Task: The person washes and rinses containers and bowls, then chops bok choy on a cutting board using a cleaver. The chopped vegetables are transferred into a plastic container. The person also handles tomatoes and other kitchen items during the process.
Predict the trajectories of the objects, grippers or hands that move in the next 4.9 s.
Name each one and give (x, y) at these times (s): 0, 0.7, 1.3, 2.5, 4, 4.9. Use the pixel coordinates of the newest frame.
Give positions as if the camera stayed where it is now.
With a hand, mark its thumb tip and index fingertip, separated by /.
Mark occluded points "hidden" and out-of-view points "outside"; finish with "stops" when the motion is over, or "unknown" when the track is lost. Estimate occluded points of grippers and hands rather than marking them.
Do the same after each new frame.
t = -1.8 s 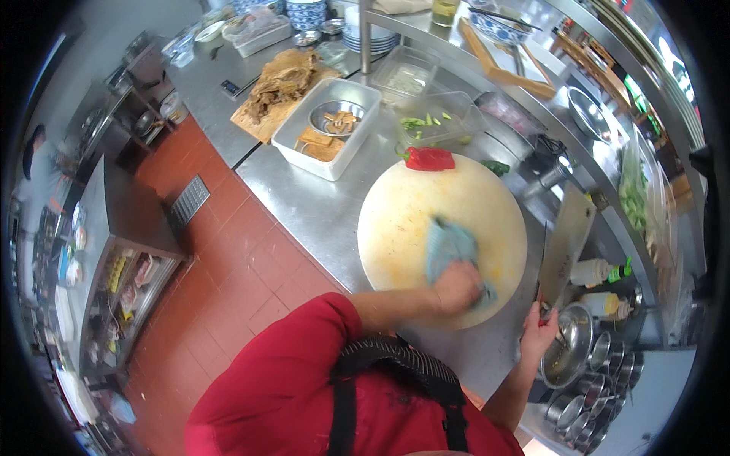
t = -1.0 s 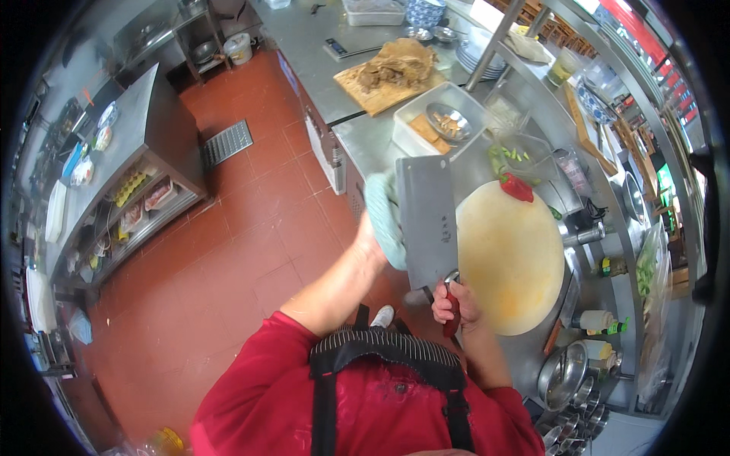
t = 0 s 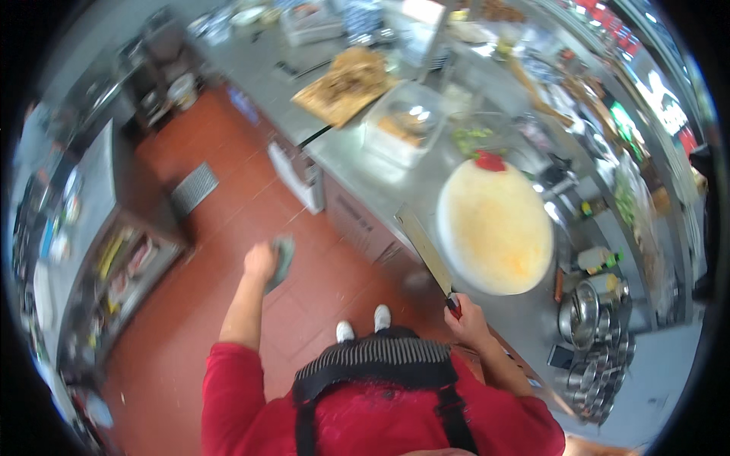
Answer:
blue-green cleaning cloth: (279, 260) (519, 238) hidden hidden hidden hidden
cleaver with red handle: (427, 253) (557, 253) (250, 163) (109, 380) hidden hidden
left hand: (274, 241)/(269, 247) (508, 234)/(501, 208) (229, 342)/(220, 341) (225, 454)/(232, 454) unknown
right hand: (446, 311)/(452, 301) (536, 273)/(543, 269) (284, 223)/(289, 223) (109, 375)/(108, 366) unknown

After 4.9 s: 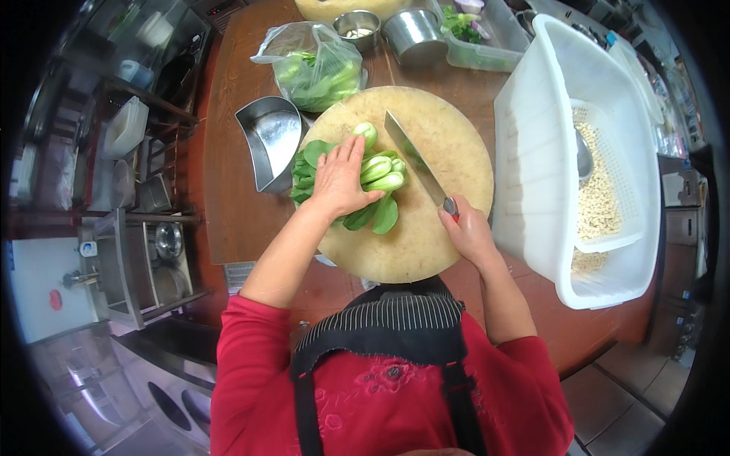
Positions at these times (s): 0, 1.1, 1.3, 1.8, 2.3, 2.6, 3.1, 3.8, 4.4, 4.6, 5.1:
cleaver with red handle: (417, 163) (411, 161) (409, 162) (413, 160) (432, 167) (431, 173) (412, 164) (423, 174) (424, 173) (412, 180) (411, 181)
bunch of bok choy: (351, 180) (333, 152) (351, 168) (347, 172) (366, 202) (374, 200) (366, 201) (369, 201) (375, 199) (373, 202) (360, 197)
left hand: (376, 195)/(356, 138) (340, 152)/(324, 111) (344, 179)/(334, 134) (342, 178)/(330, 137) (364, 233)/(352, 185) (394, 226)/(384, 180) (395, 230)/(360, 160) (395, 231)/(385, 196) (403, 240)/(393, 176) (398, 245)/(387, 184) (382, 214)/(341, 149)
right hand: (444, 213)/(451, 208) (432, 211)/(441, 209) (431, 211)/(441, 209) (432, 209)/(443, 207) (449, 216)/(456, 212) (451, 222)/(459, 217) (434, 213)/(444, 207) (447, 221)/(454, 212) (447, 224)/(454, 216) (440, 228)/(447, 223) (441, 226)/(449, 223)

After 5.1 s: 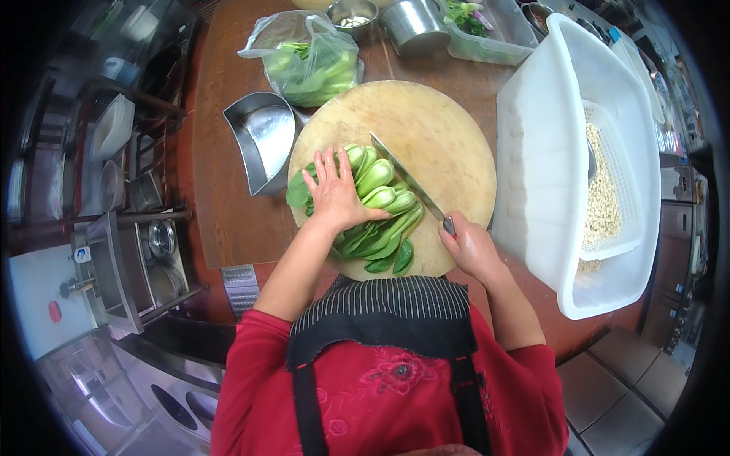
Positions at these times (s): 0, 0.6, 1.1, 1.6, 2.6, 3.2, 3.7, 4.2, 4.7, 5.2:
cleaver with red handle: (412, 182) (415, 175) (417, 170) (407, 177) (409, 174) (421, 196) (415, 196) (388, 174) (400, 169) (410, 148)
bok choy root ends: hidden hidden hidden hidden hidden hidden hidden (415, 164) (419, 162) (415, 138)
left hand: (382, 216)/(337, 149) (395, 228)/(362, 164) (399, 234)/(390, 222) (405, 217)/(404, 190) (392, 220)/(358, 164) (393, 218)/(361, 164) (395, 220)/(363, 169) (392, 215)/(361, 168) (404, 230)/(373, 168) (390, 225)/(371, 168)
right hand: (443, 230)/(451, 226) (444, 225)/(451, 217) (443, 223)/(451, 214) (434, 228)/(444, 220) (440, 225)/(446, 217) (457, 258)/(464, 247) (448, 247)/(458, 240) (424, 218)/(437, 210) (429, 215)/(443, 212) (444, 191)/(456, 188)

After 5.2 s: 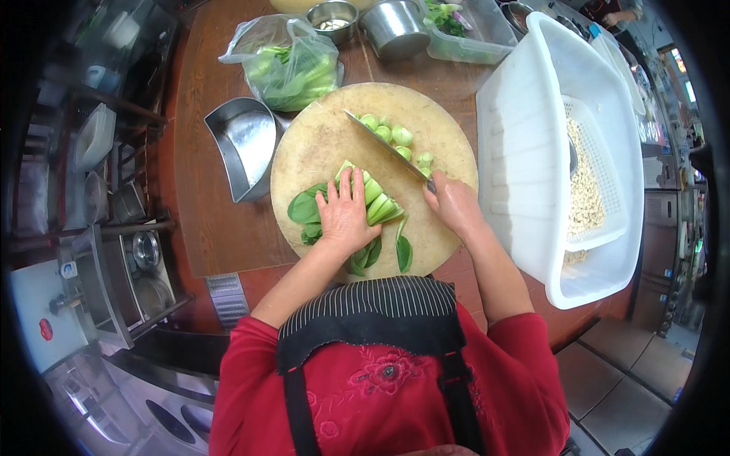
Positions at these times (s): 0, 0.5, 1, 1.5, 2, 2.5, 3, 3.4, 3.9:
cleaver with red handle: (391, 149) (460, 166) (468, 180) (431, 152) (390, 129) (281, 102) (428, 175) (448, 202) (395, 209)
bok choy root ends: (396, 139) (399, 135) (408, 148) (400, 138) (390, 103) (246, 123) (246, 145) stops
left hand: (374, 227)/(353, 170) (382, 210)/(349, 149) (399, 177)/(391, 111) (405, 163)/(387, 101) (402, 117)/(389, 86) (254, 115)/(235, 114) (377, 223)/(333, 167) (406, 249)/(406, 192) (373, 228)/(325, 172)
right hand: (426, 191)/(438, 187) (462, 218)/(461, 222) (462, 225)/(461, 232) (429, 195)/(432, 201) (399, 160)/(403, 165) (316, 143)/(329, 145) (448, 230)/(457, 229) (455, 257)/(461, 257) (431, 271)/(440, 259)

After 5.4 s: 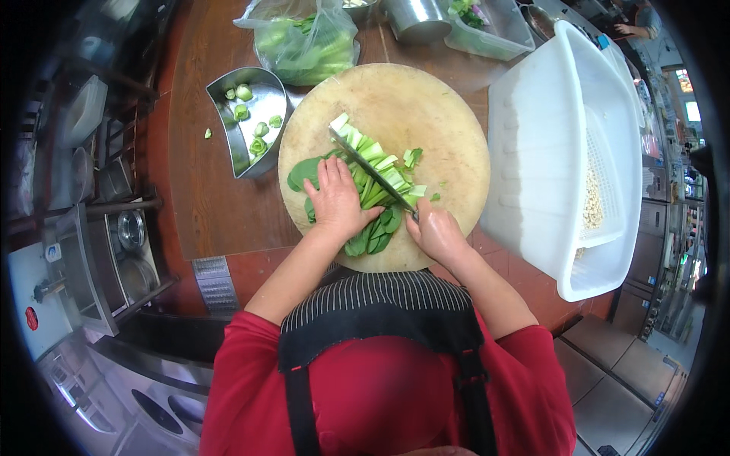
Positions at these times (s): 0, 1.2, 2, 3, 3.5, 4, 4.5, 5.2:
cleaver with red handle: (375, 174) (358, 182) (359, 207) (357, 208) (453, 147) (455, 129) (280, 173) hidden
bunch of bok choy: (356, 194) (357, 196) (358, 184) stops
left hand: (378, 210)/(338, 161) (365, 226)/(324, 178) (361, 231)/(306, 182) (346, 222)/(320, 191) (357, 237)/(318, 190) (333, 224)/(287, 180) (180, 201)/(161, 188) (108, 220)/(98, 216)
right hand: (410, 217)/(422, 214) (402, 218)/(416, 218) (407, 250)/(420, 244) (399, 249)/(414, 248) (466, 212)/(475, 200) (474, 161)/(482, 149) (238, 160)/(240, 155) (139, 210)/(142, 205)

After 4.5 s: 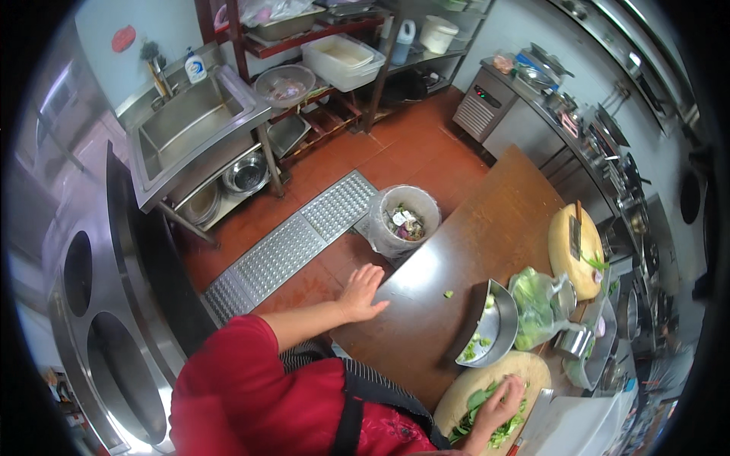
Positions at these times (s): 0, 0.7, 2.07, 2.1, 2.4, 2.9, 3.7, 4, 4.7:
left hand: (386, 302)/(381, 270) (280, 173)/(276, 154) (261, 132)/(258, 131) (260, 134)/(256, 133) (265, 127)/(261, 126) (268, 122)/(265, 122) (279, 116)/(278, 108) (344, 67)/(330, 52) (338, 61)/(331, 56)
right hand: (507, 383)/(507, 380) (349, 254)/(355, 255) (343, 59)/(348, 64) (343, 61)/(348, 65) (353, 58)/(353, 61) (351, 57)/(352, 60) (349, 51)/(352, 54) (343, 53)/(343, 56) (336, 52)/(338, 53)

